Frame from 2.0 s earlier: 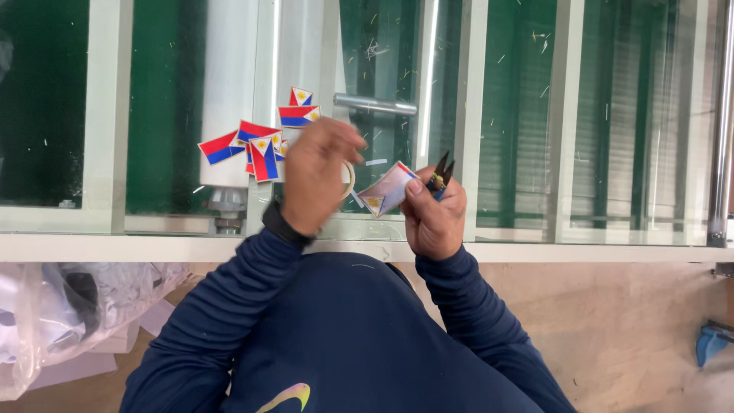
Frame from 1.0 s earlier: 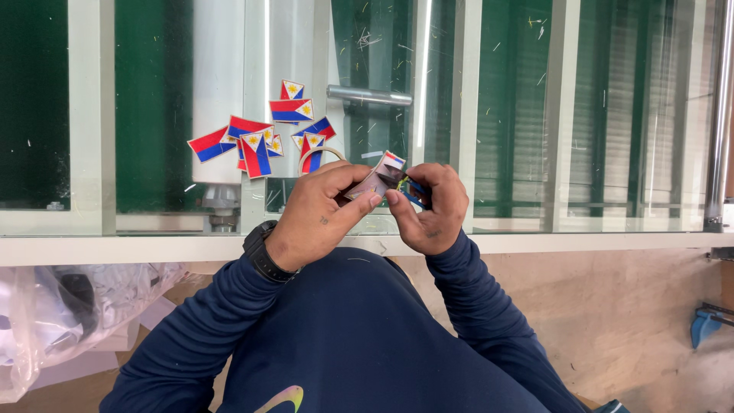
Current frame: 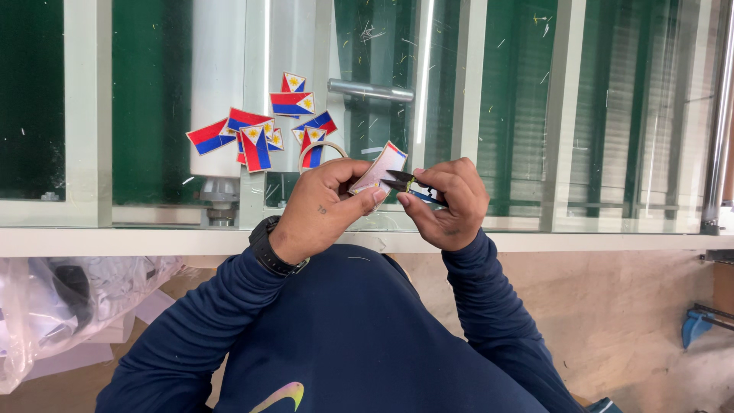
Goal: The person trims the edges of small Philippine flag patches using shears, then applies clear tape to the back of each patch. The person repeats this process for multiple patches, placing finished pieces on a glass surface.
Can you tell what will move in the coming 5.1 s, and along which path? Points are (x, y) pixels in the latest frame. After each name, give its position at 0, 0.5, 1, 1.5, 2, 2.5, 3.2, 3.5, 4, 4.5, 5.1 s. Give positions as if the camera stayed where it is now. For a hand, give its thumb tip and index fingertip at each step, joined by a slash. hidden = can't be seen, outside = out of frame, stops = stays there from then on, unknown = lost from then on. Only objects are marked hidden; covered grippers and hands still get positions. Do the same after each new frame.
Philippine flag patch: (380, 170) (396, 178) (420, 186) (420, 197) (418, 205) (425, 213) (423, 215) (422, 209) (437, 215) (440, 216) (446, 218)
black-bladed thread snips: (413, 188) (421, 192) (435, 198) (435, 206) (432, 214) (450, 189) (453, 208) (453, 209) (455, 216) (456, 222) (460, 223)
left hand: (381, 193)/(382, 174) (398, 197)/(398, 179) (420, 201)/(419, 192) (420, 209)/(419, 202) (420, 221)/(419, 209) (423, 224)/(423, 213) (422, 220)/(420, 213) (427, 212)/(424, 211) (437, 217)/(438, 215) (440, 218)/(442, 214) (446, 220)/(447, 216)
right hand: (396, 190)/(419, 174) (408, 196)/(428, 182) (425, 202)/(441, 193) (425, 206)/(438, 203) (424, 218)/(436, 208) (437, 188)/(454, 173) (440, 217)/(438, 204) (435, 210)/(434, 211) (466, 216)/(452, 212) (458, 226)/(450, 217) (460, 228)/(453, 220)

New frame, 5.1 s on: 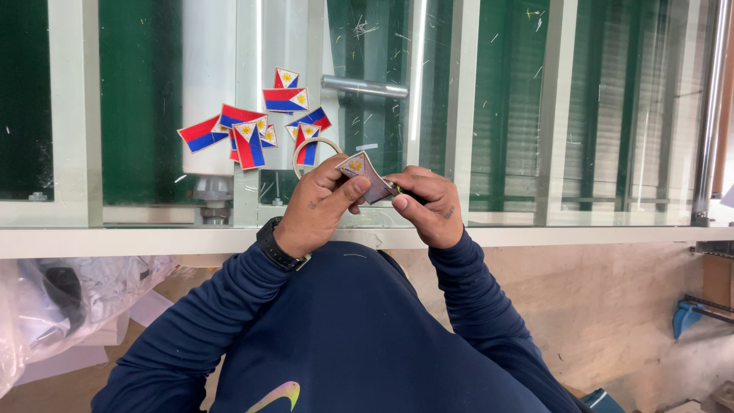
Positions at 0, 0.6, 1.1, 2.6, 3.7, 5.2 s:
Philippine flag patch: (366, 178) (374, 178) (384, 187) (416, 213) (419, 204) (409, 224)
black-bladed thread snips: (398, 190) (427, 172) (448, 158) (434, 217) stops
left hand: (363, 180)/(372, 175) (369, 184)/(375, 179) (381, 191)/(384, 190) (415, 222)/(418, 208) (412, 213)/(418, 199) (407, 216)/(412, 214)
right hand: (395, 199)/(384, 185) (419, 175)/(402, 169) (433, 160)/(422, 159) (421, 218)/(434, 206) (425, 211)/(441, 197) (432, 221)/(443, 203)

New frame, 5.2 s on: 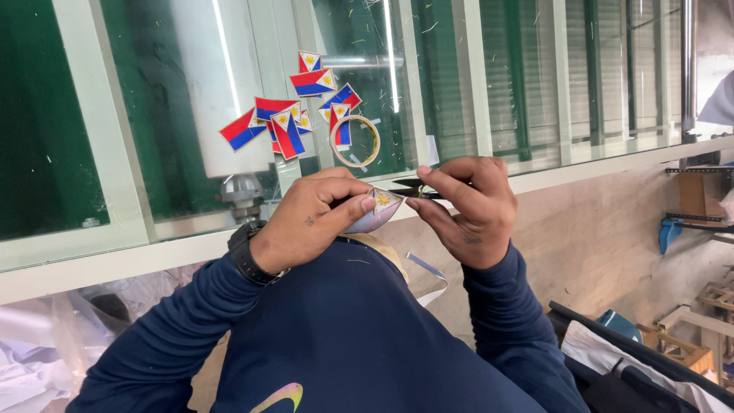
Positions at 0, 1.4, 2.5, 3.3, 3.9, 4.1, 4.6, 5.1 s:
Philippine flag patch: (375, 211) (372, 203) (374, 189) (383, 190) (380, 187) (383, 185) (387, 185) (386, 191)
black-bladed thread snips: (422, 190) (418, 178) (416, 165) (412, 168) (412, 167) (430, 163) (423, 171) (424, 175)
left hand: (369, 201)/(379, 195) (367, 191)/(376, 194) (368, 176)/(374, 178) (378, 177)/(384, 180) (381, 174)/(381, 178) (376, 171)/(387, 173) (376, 177)/(390, 167) (378, 179)/(385, 179)
right hand: (411, 202)/(426, 170) (411, 192)/(419, 155) (412, 180)/(416, 144) (407, 177)/(417, 152) (412, 172)/(419, 152) (423, 173)/(435, 140) (414, 184)/(428, 150) (419, 190)/(422, 154)

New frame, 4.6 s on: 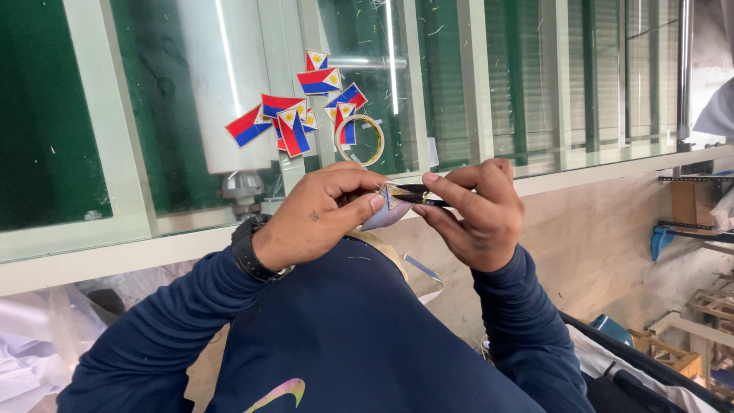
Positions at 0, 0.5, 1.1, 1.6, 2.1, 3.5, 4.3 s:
Philippine flag patch: (387, 209) (386, 213) (385, 220) (383, 228) (388, 223) (384, 192) (423, 169)
black-bladed thread snips: (423, 196) (424, 200) (421, 204) (421, 209) (424, 206) (445, 149) (460, 145)
left hand: (376, 201)/(389, 190) (377, 202)/(385, 201) (375, 208)/(385, 208) (376, 213)/(385, 214) (378, 211)/(391, 209) (376, 180)/(379, 180) (418, 149)/(415, 156)
right hand: (414, 207)/(429, 176) (419, 214)/(423, 180) (421, 220)/(423, 188) (418, 223)/(423, 195) (418, 222)/(427, 188) (418, 160)/(407, 149) (438, 152)/(435, 160)

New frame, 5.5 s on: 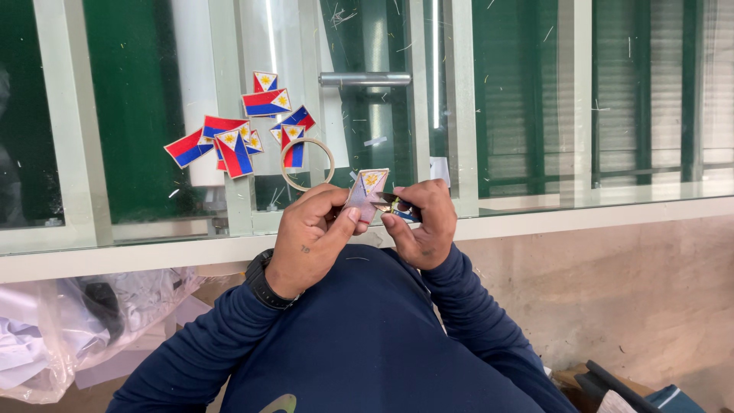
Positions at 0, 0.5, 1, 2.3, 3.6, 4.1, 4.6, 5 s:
Philippine flag patch: (366, 193) (376, 201) (375, 196) (415, 199) (149, 196) (242, 183) (287, 187) (299, 207)
black-bladed thread snips: (398, 206) (407, 211) (406, 209) (456, 179) (379, 187) (416, 187) stops
roll of tape: (307, 164) (307, 164) (307, 164) (307, 164) (373, 127) (391, 146) (345, 183) (369, 201)
small strip of tape backing: hidden (363, 183) (360, 178) (363, 180) (331, 175) stops
left hand: (353, 211)/(364, 202) (361, 216)/(373, 210) (362, 211)/(372, 206) (364, 186)/(350, 214) (172, 187)/(157, 161) (269, 181)/(269, 145) (324, 192)/(331, 176) (331, 219)/(340, 194)
right hand: (383, 211)/(400, 191) (391, 215)/(409, 198) (388, 210)/(407, 197) (440, 188)/(431, 190) (360, 170)/(365, 161) (393, 183)/(393, 175) (364, 223)/(342, 211) (373, 193)/(373, 178)

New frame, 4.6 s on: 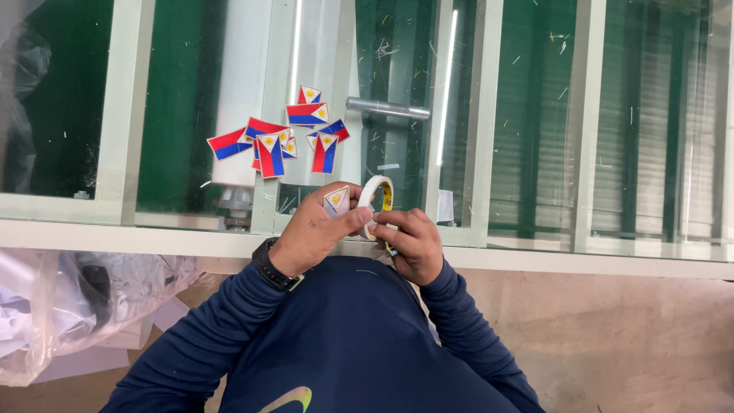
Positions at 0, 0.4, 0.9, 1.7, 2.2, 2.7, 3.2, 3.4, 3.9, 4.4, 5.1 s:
Philippine flag patch: (336, 203) (346, 219) (338, 203) (338, 201) (333, 188) (336, 187) (324, 181) (322, 178) (340, 208) (357, 226) (359, 224)
black-bladed thread snips: (435, 215) (438, 214) (422, 204) (404, 194) (397, 198) (368, 186) (370, 189) (406, 173) (413, 209) (377, 260) (371, 254)
roll of tape: (376, 206) (396, 223) (391, 217) (386, 225) (379, 197) (375, 198) stops
left hand: (365, 211)/(370, 199) (370, 232)/(378, 214) (366, 215)/(365, 204) (357, 202)/(357, 199) (349, 185)/(349, 182) (351, 185)/(352, 182) (345, 177)/(346, 180) (345, 175)/(352, 180) (339, 182)/(362, 187) (359, 220)/(374, 218) (362, 215)/(379, 218)
right hand: (386, 241)/(373, 228) (401, 217)/(402, 205) (395, 212)/(395, 208) (388, 208)/(387, 206) (388, 206)/(397, 189) (372, 197)/(377, 188) (376, 201)/(380, 185) (377, 187)/(379, 171) (385, 194)/(394, 186) (371, 227)/(370, 219) (369, 229)/(370, 213)

